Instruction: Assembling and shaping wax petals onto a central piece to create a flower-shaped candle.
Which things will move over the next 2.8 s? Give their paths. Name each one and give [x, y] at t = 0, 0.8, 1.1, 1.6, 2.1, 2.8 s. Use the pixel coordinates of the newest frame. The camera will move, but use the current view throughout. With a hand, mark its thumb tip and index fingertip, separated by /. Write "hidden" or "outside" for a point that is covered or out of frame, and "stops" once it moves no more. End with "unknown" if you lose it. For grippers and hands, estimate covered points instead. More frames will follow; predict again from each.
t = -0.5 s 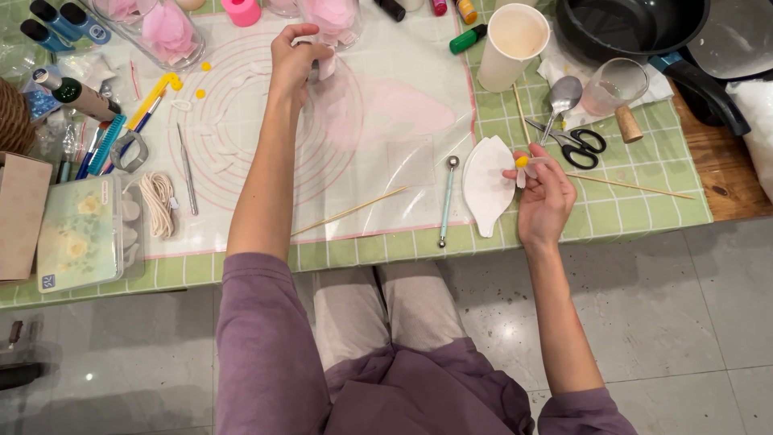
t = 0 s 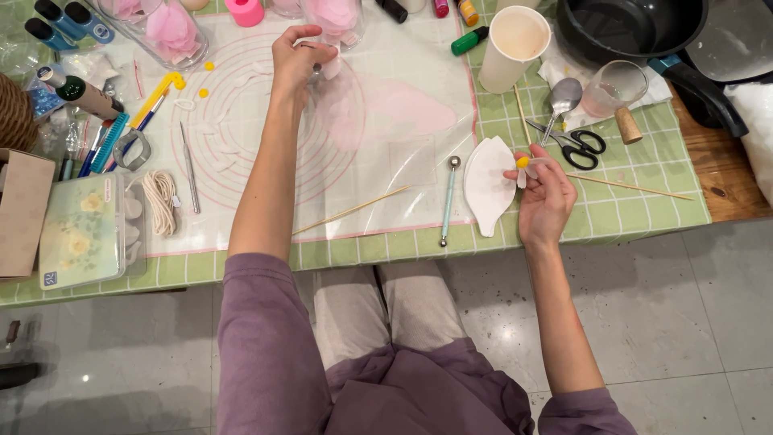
small metal petal cutter: [320, 69] [348, 102] [362, 129] stops
left hand: [331, 52]/[319, 31] [353, 121]/[359, 94] [352, 141]/[363, 125] [355, 149]/[365, 123] [358, 143]/[359, 127] [357, 144]/[356, 128]

